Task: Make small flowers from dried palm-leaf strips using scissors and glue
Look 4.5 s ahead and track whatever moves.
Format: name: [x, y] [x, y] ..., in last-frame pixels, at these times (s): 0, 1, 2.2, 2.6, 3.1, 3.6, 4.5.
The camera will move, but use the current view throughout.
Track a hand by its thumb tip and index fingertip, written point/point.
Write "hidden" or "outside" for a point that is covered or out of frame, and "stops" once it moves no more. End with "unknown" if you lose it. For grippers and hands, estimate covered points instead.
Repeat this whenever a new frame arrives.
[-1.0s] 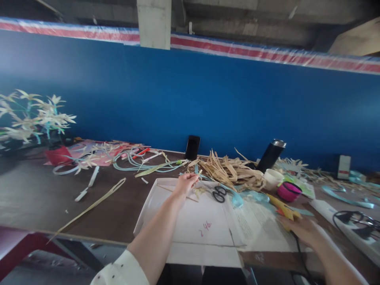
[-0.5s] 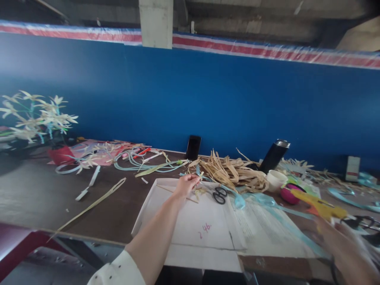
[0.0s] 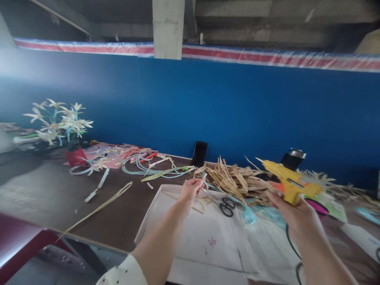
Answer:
yellow hot glue gun: [290, 180] [220, 186] [221, 186] [221, 186] [221, 185] [221, 186] hidden
small palm-leaf flower with blue stem: [204, 180] [196, 175] stops
left hand: [204, 180]/[204, 182] [197, 176]/[197, 179] stops
right hand: [260, 188]/[262, 185] [213, 193]/[213, 197] [213, 195]/[216, 202] stops

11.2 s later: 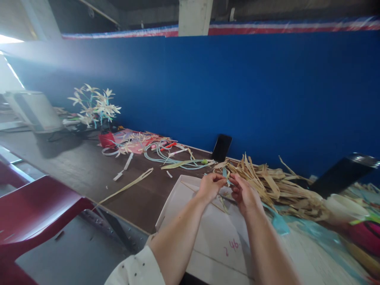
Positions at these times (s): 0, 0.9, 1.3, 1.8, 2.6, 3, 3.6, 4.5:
right hand: [235, 175]/[231, 174] [233, 177]/[231, 173] [236, 176]/[237, 172] [233, 188]/[234, 193] [230, 192]/[229, 195] [232, 190]/[231, 191] [223, 201]/[228, 204] unknown

